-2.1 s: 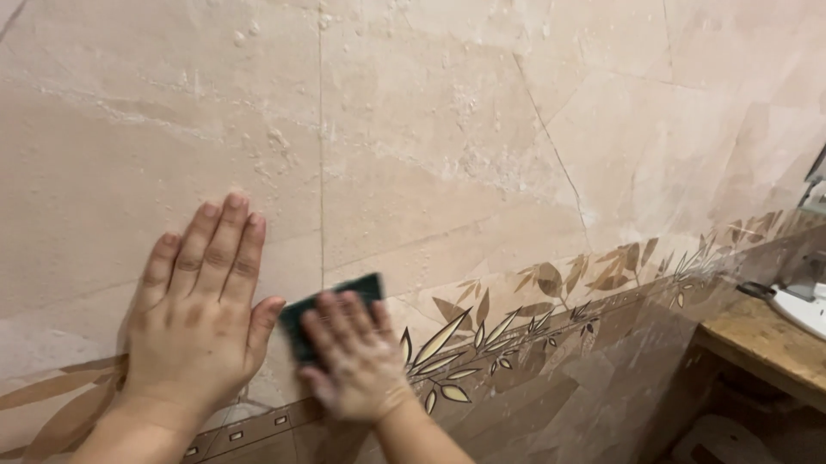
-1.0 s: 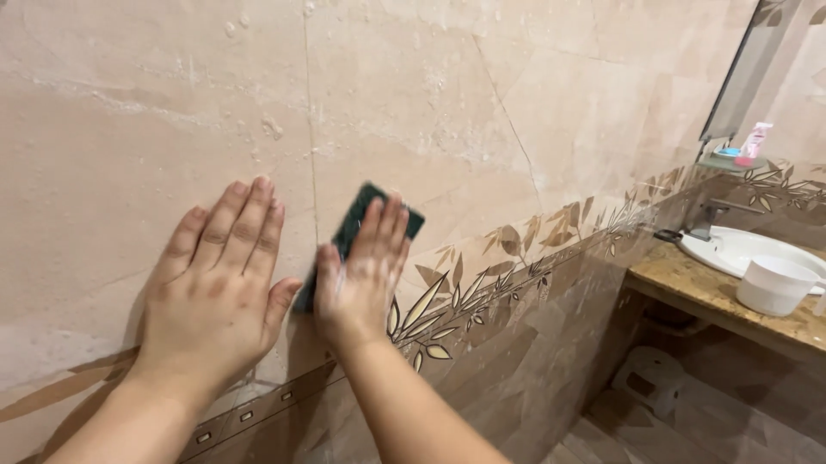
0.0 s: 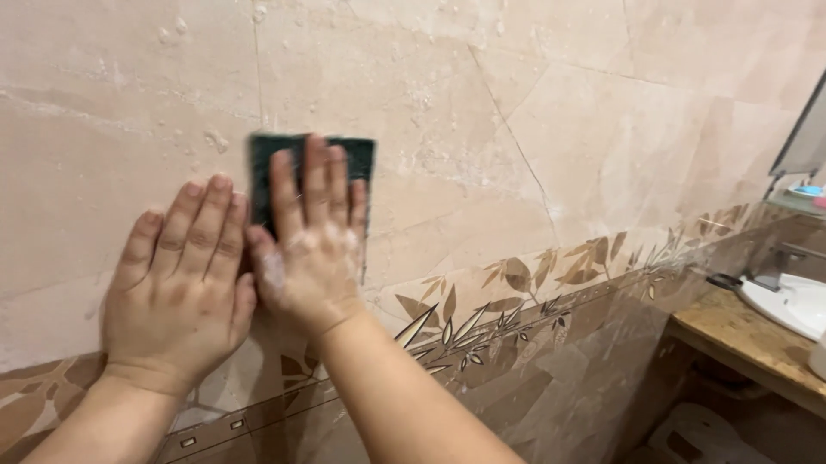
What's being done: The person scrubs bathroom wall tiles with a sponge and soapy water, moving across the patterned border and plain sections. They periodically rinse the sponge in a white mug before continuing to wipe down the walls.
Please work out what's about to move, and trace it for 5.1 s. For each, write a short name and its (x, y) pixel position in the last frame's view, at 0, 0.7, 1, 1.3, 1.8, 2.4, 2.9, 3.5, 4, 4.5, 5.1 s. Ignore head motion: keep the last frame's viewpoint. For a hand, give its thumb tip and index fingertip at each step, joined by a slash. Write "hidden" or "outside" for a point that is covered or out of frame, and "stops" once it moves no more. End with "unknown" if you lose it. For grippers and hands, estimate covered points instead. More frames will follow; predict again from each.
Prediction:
dark green scouring sponge: (310, 191) (88, 144) (97, 295) outside outside outside outside outside (82, 279) (181, 276) (209, 184)
left hand: (245, 272)/(235, 192) (30, 271)/outside outside outside outside outside outside outside outside (106, 343)/(46, 238) (184, 321)/(123, 223)
right hand: (251, 222)/(286, 153) (26, 218)/(9, 110) (46, 397)/outside outside outside outside outside outside (51, 399)/(19, 321) (119, 351)/(107, 267) (161, 238)/(164, 148)

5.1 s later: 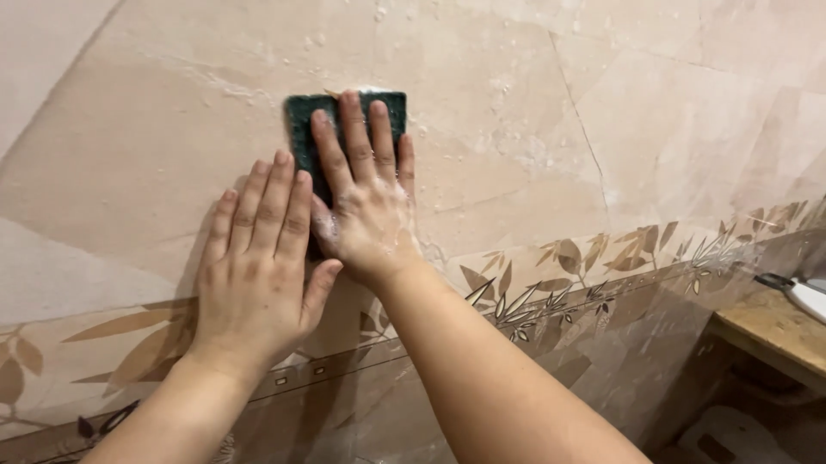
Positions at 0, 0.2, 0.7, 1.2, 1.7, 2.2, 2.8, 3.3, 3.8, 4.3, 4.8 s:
dark green scouring sponge: (346, 148) (356, 173) (387, 228) (435, 230) (455, 235) (457, 307) (437, 283) (477, 230) (478, 297) (467, 275) (481, 269)
left hand: (337, 257)/(298, 173) (353, 256)/(319, 177) (370, 270)/(344, 199) (415, 278)/(395, 207) (426, 275)/(412, 207) (442, 301)/(433, 239) (446, 286)/(433, 221) (395, 281)/(392, 215) (407, 294)/(403, 229) (455, 301)/(445, 239) (435, 306)/(428, 246)
right hand: (303, 192)/(317, 114) (309, 214)/(334, 141) (331, 254)/(375, 195) (381, 253)/(433, 199) (406, 233)/(469, 196) (422, 309)/(463, 268) (396, 325)/(419, 266) (424, 242)/(482, 197) (438, 311)/(479, 261) (432, 317)/(447, 261) (428, 294)/(478, 240)

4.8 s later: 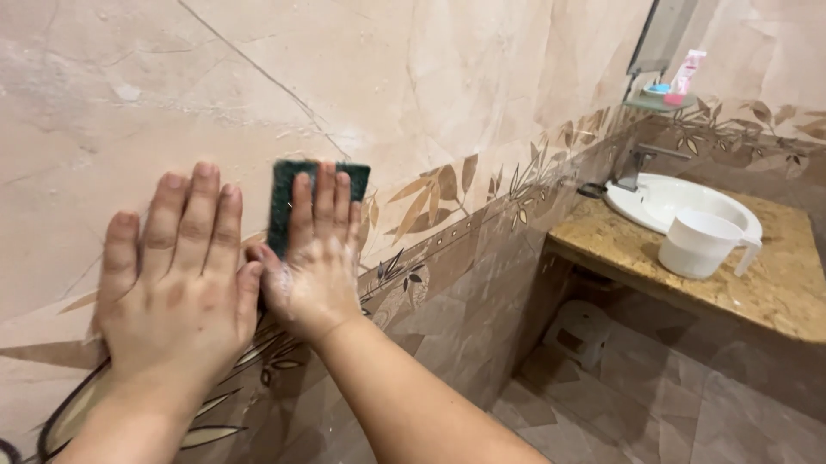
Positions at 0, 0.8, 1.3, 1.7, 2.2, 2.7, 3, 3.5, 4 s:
dark green scouring sponge: (316, 209) (204, 242) outside outside outside hidden outside outside (125, 360)
left hand: (252, 261)/(225, 186) (68, 307)/outside outside outside unknown
right hand: (253, 248)/(305, 173) (170, 305)/(157, 227) outside outside outside unknown

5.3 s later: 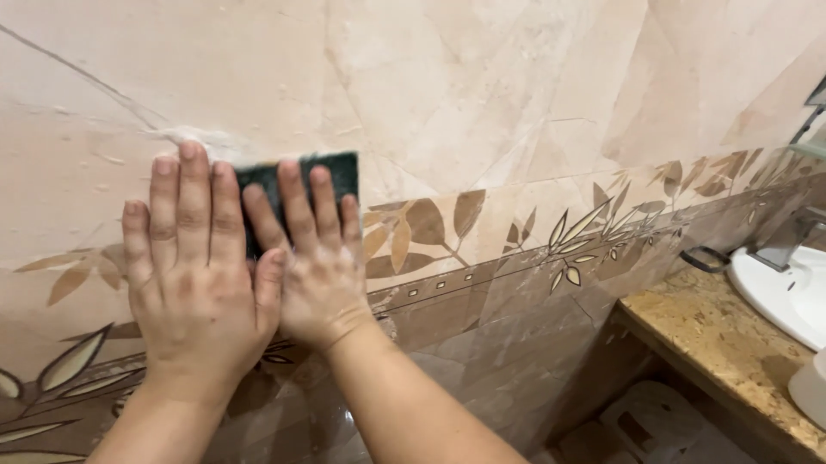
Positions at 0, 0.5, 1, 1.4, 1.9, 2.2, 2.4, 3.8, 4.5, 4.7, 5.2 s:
dark green scouring sponge: (297, 204) (403, 227) (393, 231) (489, 208) (543, 244) (549, 203) (565, 221) outside outside outside outside
left hand: (279, 243)/(217, 163) (306, 263)/(266, 180) (385, 271)/(361, 196) (465, 260)/(451, 190) (478, 243)/(487, 179) (512, 242)/(509, 182) (561, 247)/(545, 188) outside outside outside outside
right hand: (255, 252)/(259, 184) (346, 247)/(395, 189) (362, 281)/(362, 221) (428, 226)/(485, 173) (514, 224)/(565, 211) (502, 213)/(559, 174) (520, 234)/(567, 195) outside outside outside outside

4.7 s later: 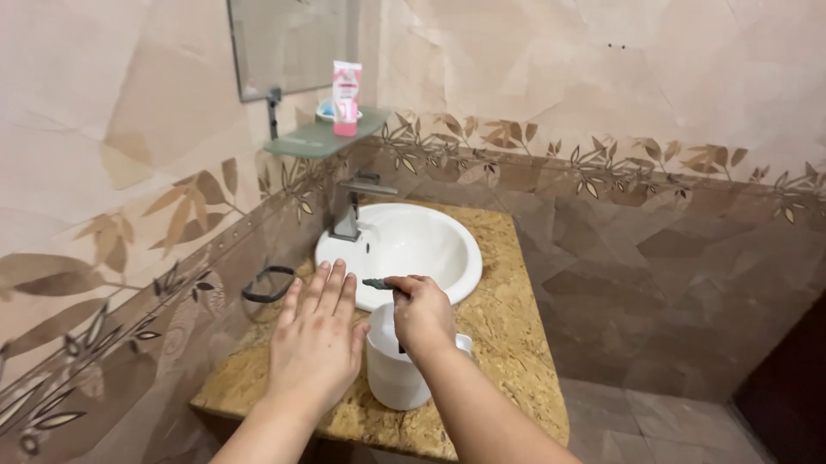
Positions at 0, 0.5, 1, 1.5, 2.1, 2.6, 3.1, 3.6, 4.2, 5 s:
dark green scouring sponge: (387, 291) (390, 294) (389, 337) (379, 337) (379, 333) (380, 352) (368, 318) (209, 376) outside hidden
left hand: (363, 323)/(348, 272) (372, 321)/(368, 281) (365, 340)/(365, 309) (372, 336)/(368, 307) (370, 333)/(369, 300) (367, 324)/(360, 294) (311, 325)/(293, 279) outside/(46, 404) unknown
right hand: (395, 290)/(388, 282) (381, 325)/(373, 314) (370, 364)/(371, 358) (380, 340)/(382, 327) (380, 344)/(382, 343) (368, 342)/(375, 352) (384, 296)/(375, 298) (229, 331)/(214, 336) unknown

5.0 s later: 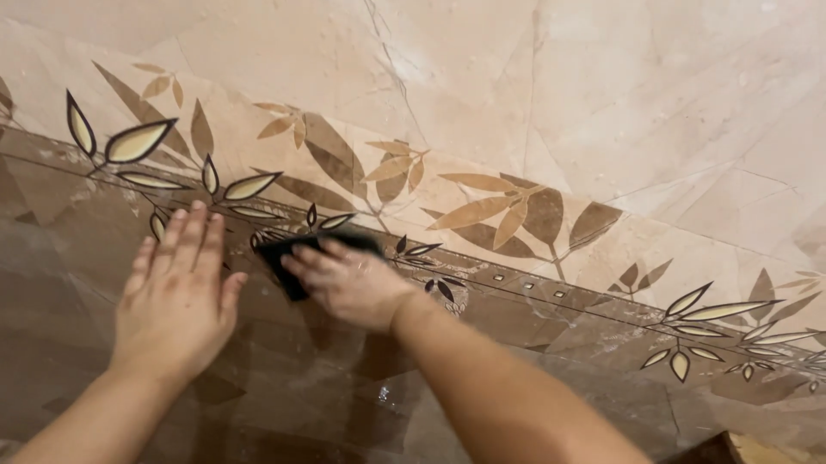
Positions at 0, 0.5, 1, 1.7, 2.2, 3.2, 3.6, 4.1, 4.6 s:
dark green scouring sponge: (314, 260) (166, 238) (241, 298) (184, 282) (171, 215) (272, 299) (341, 316) (296, 299) (372, 281)
left hand: (240, 271)/(212, 213) (138, 291)/(95, 234) (142, 316)/(110, 259) (136, 302)/(102, 246) (144, 299)/(99, 241) (240, 329)/(198, 271) (264, 341)/(229, 280) (281, 346)/(244, 290) (309, 349)/(287, 286)
right hand: (333, 306)/(321, 292) (169, 284)/(116, 256) (260, 334)/(235, 317) (190, 342)/(181, 315) (168, 260)/(109, 219) (275, 345)/(238, 314) (348, 354)/(311, 332) (299, 351)/(265, 311) (373, 321)/(330, 287)

